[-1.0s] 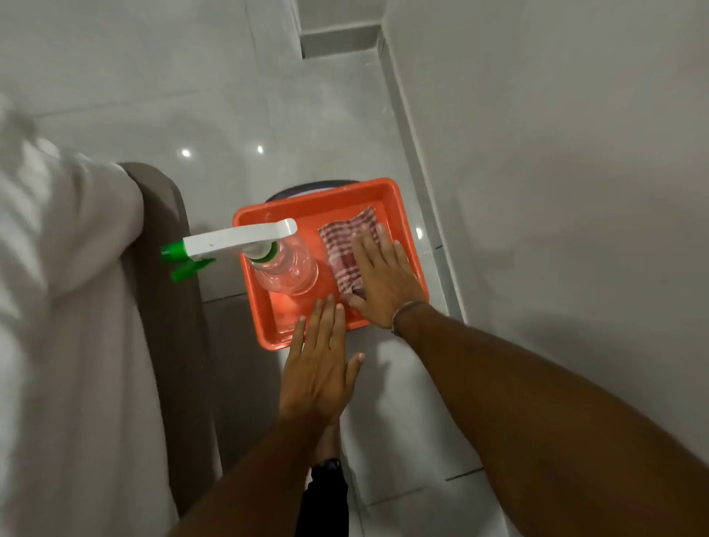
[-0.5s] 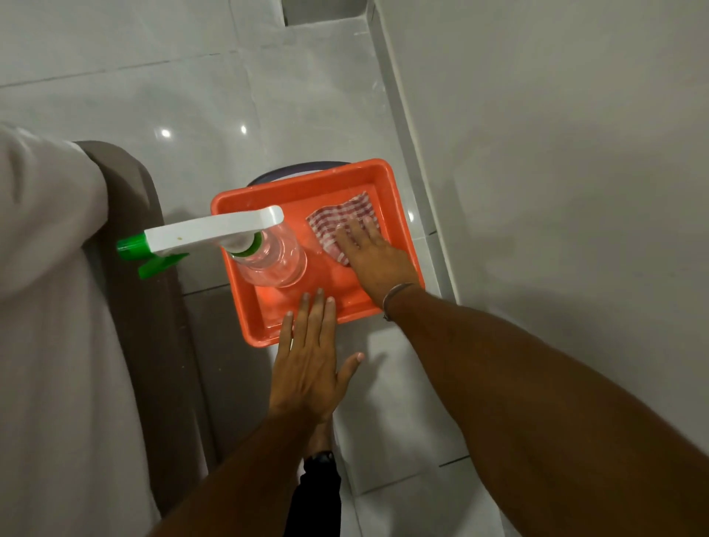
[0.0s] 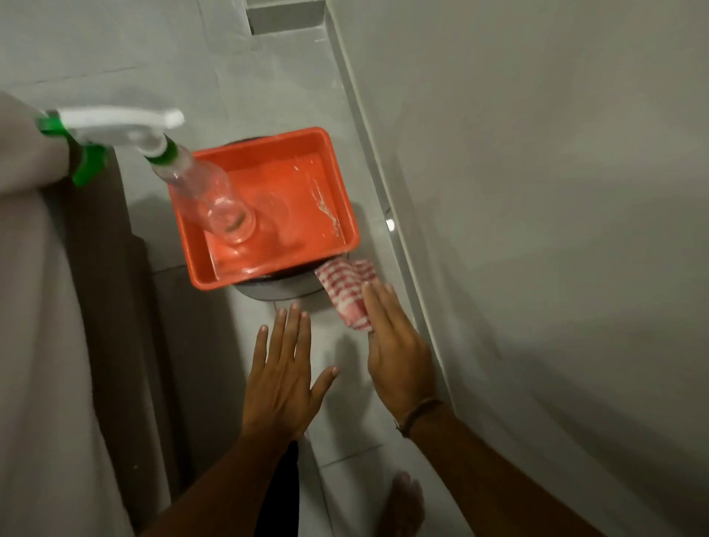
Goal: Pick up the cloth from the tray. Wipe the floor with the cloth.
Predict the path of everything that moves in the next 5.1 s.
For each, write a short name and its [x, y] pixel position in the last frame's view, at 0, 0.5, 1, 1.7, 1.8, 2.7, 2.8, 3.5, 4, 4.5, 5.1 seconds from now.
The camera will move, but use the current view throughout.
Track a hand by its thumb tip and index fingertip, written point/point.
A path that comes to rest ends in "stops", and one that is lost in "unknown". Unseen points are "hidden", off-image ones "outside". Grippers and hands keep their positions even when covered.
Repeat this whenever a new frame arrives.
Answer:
red and white checkered cloth: [350, 291] [383, 340] [382, 343] [395, 329] [399, 345] [402, 358] [392, 328] [412, 389] [402, 358] [391, 321] [412, 390]
left hand: [334, 362]/[300, 316] [375, 397]/[349, 359] [352, 373]/[339, 344] stops
right hand: [371, 328]/[374, 288] [396, 366]/[394, 339] [375, 344]/[385, 318] [386, 333]/[398, 310] [392, 345]/[404, 323] [394, 352]/[405, 331] [387, 327]/[399, 306] [402, 382]/[412, 359] [395, 358]/[407, 335] [384, 321]/[396, 299] [399, 407]/[414, 374]

